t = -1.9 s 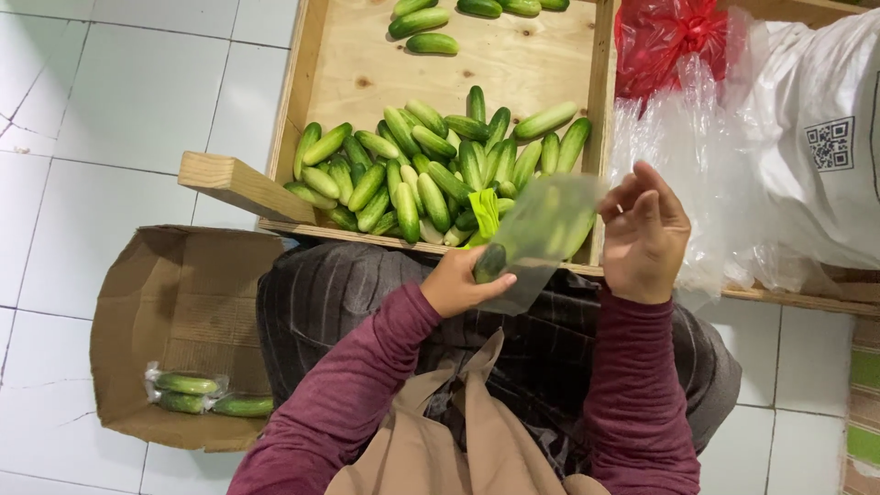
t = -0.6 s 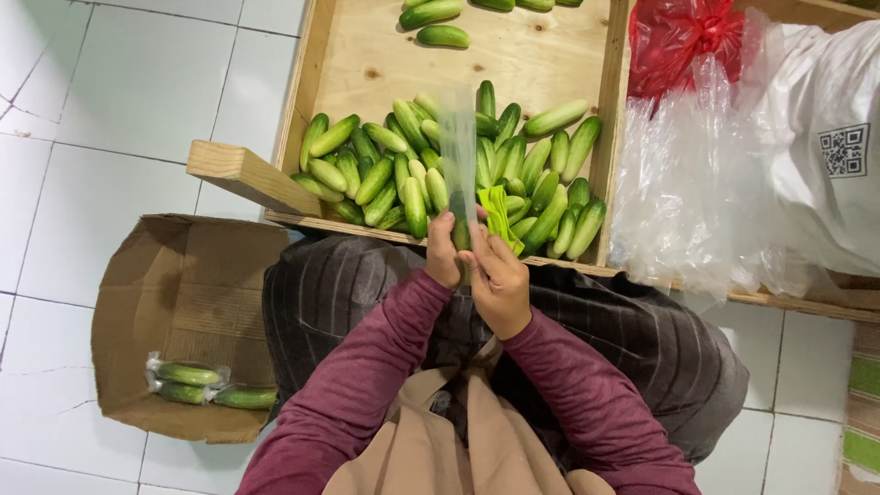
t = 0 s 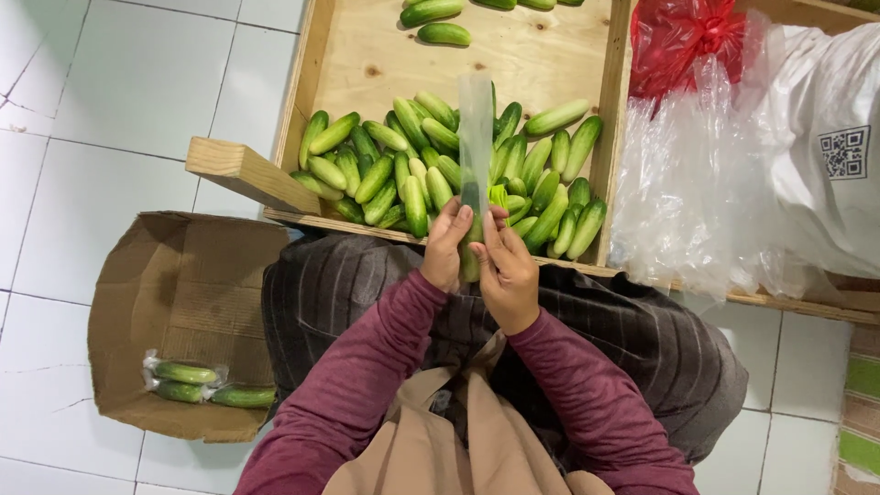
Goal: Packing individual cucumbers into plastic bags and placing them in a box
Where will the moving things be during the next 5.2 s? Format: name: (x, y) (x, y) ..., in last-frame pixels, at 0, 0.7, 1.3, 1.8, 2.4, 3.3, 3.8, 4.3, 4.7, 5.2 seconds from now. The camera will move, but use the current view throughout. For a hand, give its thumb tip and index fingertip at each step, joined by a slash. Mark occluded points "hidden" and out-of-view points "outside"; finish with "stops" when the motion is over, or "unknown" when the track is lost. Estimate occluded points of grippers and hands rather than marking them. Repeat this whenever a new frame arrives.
cucumber in clear plastic bag: (470, 237) (468, 230) (459, 231) (454, 239) (465, 269) (472, 273) (495, 256) (493, 244) (519, 278) (514, 212)
left hand: (468, 207)/(481, 199) (492, 219)/(463, 199) (487, 216)/(472, 192) (470, 201)/(465, 188) (456, 232)/(491, 194) (527, 255)/(500, 266) (524, 259)/(509, 267) (512, 241)/(514, 239) (493, 229)/(497, 220) (465, 199)/(464, 205)
right hand: (472, 241)/(483, 210) (464, 252)/(473, 218) (453, 266)/(458, 215) (457, 277)/(456, 233) (485, 242)/(490, 207) (500, 262)/(504, 212) (544, 220)/(539, 224) (579, 209)/(564, 211) (531, 210)/(534, 199) (459, 234)/(462, 225)

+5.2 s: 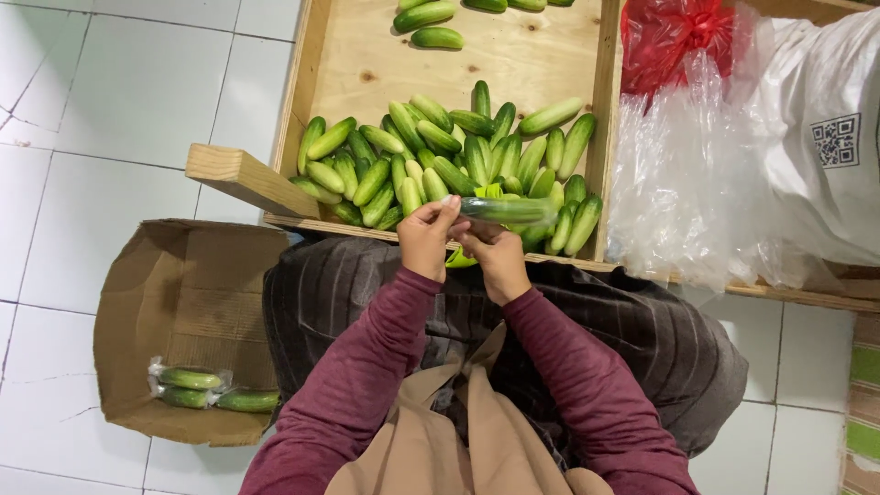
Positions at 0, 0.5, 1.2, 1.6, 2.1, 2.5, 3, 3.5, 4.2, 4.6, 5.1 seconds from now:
cucumber in clear plastic bag: (506, 210) (488, 221) (487, 233) (491, 249) (492, 245) (496, 257) (494, 261) (478, 265) (487, 278) (493, 283) (486, 258)
left hand: (458, 199)/(457, 205) (462, 206)/(459, 208) (477, 219)/(479, 220) (495, 231)/(491, 221) (490, 233)/(485, 225) (494, 246)/(488, 239) (488, 237)/(488, 229) (475, 219)/(477, 212) (484, 225)/(485, 217) (487, 235)/(486, 230) (506, 247)/(506, 217)
right hand: (453, 234)/(456, 224) (469, 232)/(457, 233) (485, 226)/(478, 230) (502, 214)/(502, 214) (498, 218)/(488, 212) (493, 233)/(484, 227) (491, 226)/(495, 240) (484, 221)/(490, 231) (491, 230)/(491, 217) (491, 231)/(487, 229) (512, 219)/(511, 221)

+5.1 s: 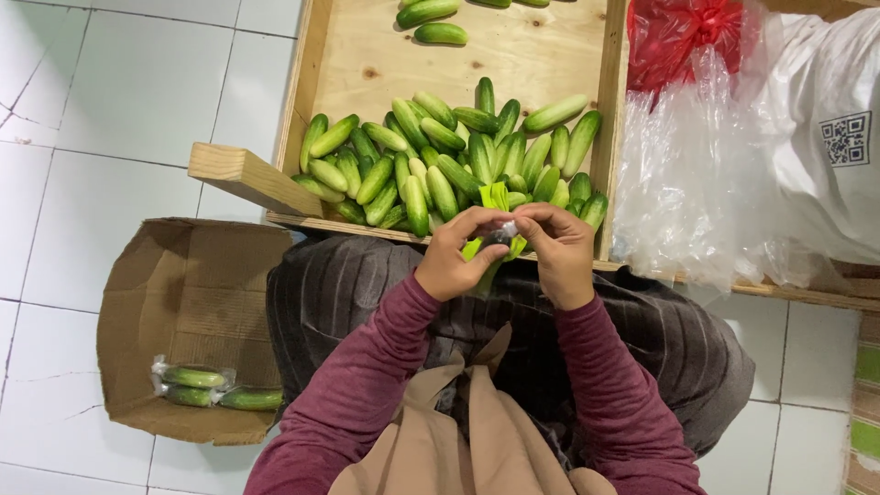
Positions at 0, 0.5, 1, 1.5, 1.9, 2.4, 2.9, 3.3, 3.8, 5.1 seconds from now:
cucumber in clear plastic bag: (491, 256) (487, 259) (462, 240) (317, 316) (207, 384) (233, 378) (240, 380) (232, 381) hidden (267, 372)
left hand: (511, 244)/(511, 214) (500, 235)/(490, 199) (454, 200)/(425, 188) (298, 287)/(272, 276) (164, 391)/(168, 393) (221, 423)/(221, 406) (229, 420)/(229, 404) (228, 421)/(227, 399) (242, 346)/(238, 333) (434, 194)/(409, 180)
right hand: (517, 216)/(516, 218) (521, 207)/(513, 204) (476, 248)/(467, 222) (342, 336)/(327, 292) (202, 397)/(211, 375) (255, 376)/(260, 359) (261, 376)/(261, 366) (249, 386)/(254, 365) (218, 389)/(205, 361) (493, 245)/(517, 217)

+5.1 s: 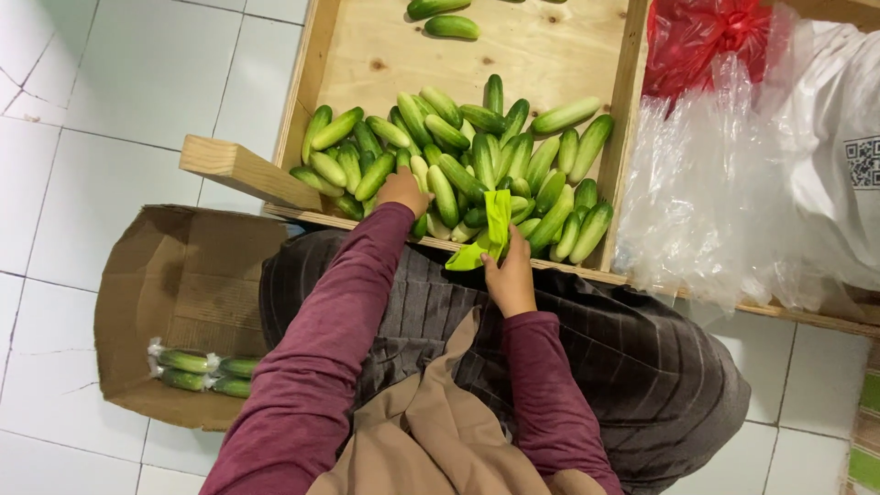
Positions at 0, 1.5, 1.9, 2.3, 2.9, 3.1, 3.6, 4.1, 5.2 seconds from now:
neon yellow-green cloth: (491, 231) (527, 272) (555, 268) (488, 251) (479, 251) (514, 275) (484, 253) (483, 252) (505, 271)
pale-tipped green cucumber: hidden (506, 300) (514, 277) (492, 235) (483, 236) (501, 278) (491, 233) (485, 239) (490, 278)
left hand: (429, 193)/(404, 178) (525, 279)/(537, 269) (514, 258)/(525, 244) (480, 222)/(491, 214) (474, 218)/(488, 216) (511, 248)/(516, 246) (474, 214)/(492, 218) (472, 219)/(490, 216) (497, 238)/(504, 247)
right hand: (484, 252)/(511, 223) (527, 251)/(528, 256) (559, 248)/(593, 251) (481, 269)/(474, 246) (477, 272)/(464, 257) (529, 253)/(520, 235) (481, 268)/(470, 260) (480, 270)/(468, 260) (510, 264)/(504, 249)

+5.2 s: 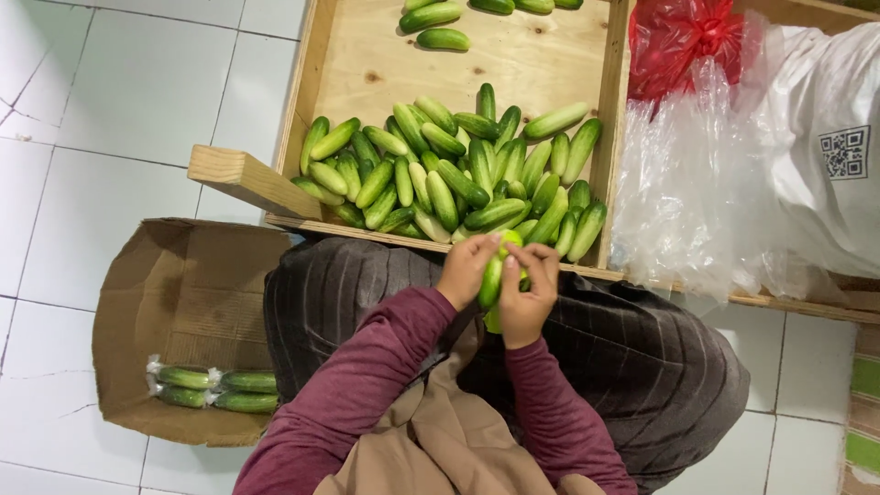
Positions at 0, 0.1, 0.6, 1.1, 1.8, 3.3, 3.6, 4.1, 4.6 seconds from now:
neon yellow-green cloth: (507, 268) (486, 258) (514, 275) (498, 260) (507, 269) (510, 278) (478, 267) (518, 274) (512, 278)
pale-tipped green cucumber: (492, 276) (482, 249) (500, 277) (487, 256) (494, 276) (492, 278) (479, 245) (496, 275) (493, 269)
left hand: (497, 237)/(505, 246) (477, 222)/(488, 231) (506, 239)/(514, 244) (482, 226)/(494, 224) (501, 236)/(510, 240) (504, 243)/(511, 244) (473, 221)/(489, 221) (507, 243)/(512, 242) (497, 236)/(504, 234)
right hand: (514, 258)/(508, 244) (488, 268)/(481, 255) (526, 249)/(523, 234) (500, 259)/(496, 245) (513, 253)/(509, 240) (518, 253)/(513, 241) (470, 280)/(464, 269) (529, 248)/(538, 226) (523, 250)/(529, 230)

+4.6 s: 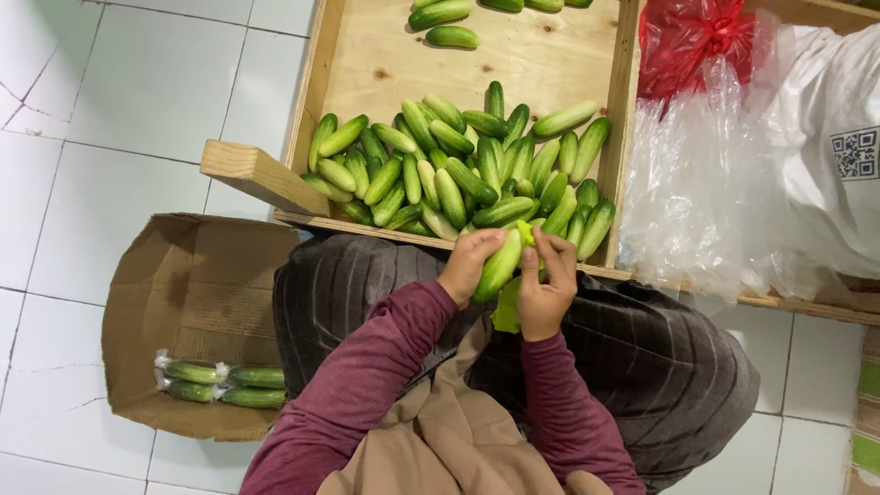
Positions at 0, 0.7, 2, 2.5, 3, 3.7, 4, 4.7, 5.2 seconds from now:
neon yellow-green cloth: (518, 275) (509, 266) (475, 260) (491, 253) (508, 266) (509, 270) (474, 267) (520, 285) (517, 281)
pale-tipped green cucumber: (498, 267) (490, 259) (472, 236) (482, 251) (491, 265) (491, 263) (472, 237) (499, 270) (495, 261)
left hand: (502, 234)/(509, 231) (487, 225)/(492, 229) (462, 211)/(466, 215) (475, 216)/(481, 220) (494, 224)/(497, 229) (495, 226)/(501, 224) (467, 207)/(478, 201) (517, 242)/(522, 231) (507, 230)/(514, 221)
right hand: (529, 248)/(536, 227) (511, 251)/(511, 237) (473, 273)/(470, 259) (496, 263)/(488, 250) (515, 254)/(512, 241) (515, 250)/(517, 234) (470, 281)/(468, 270) (540, 241)/(540, 229) (528, 245)/(531, 234)

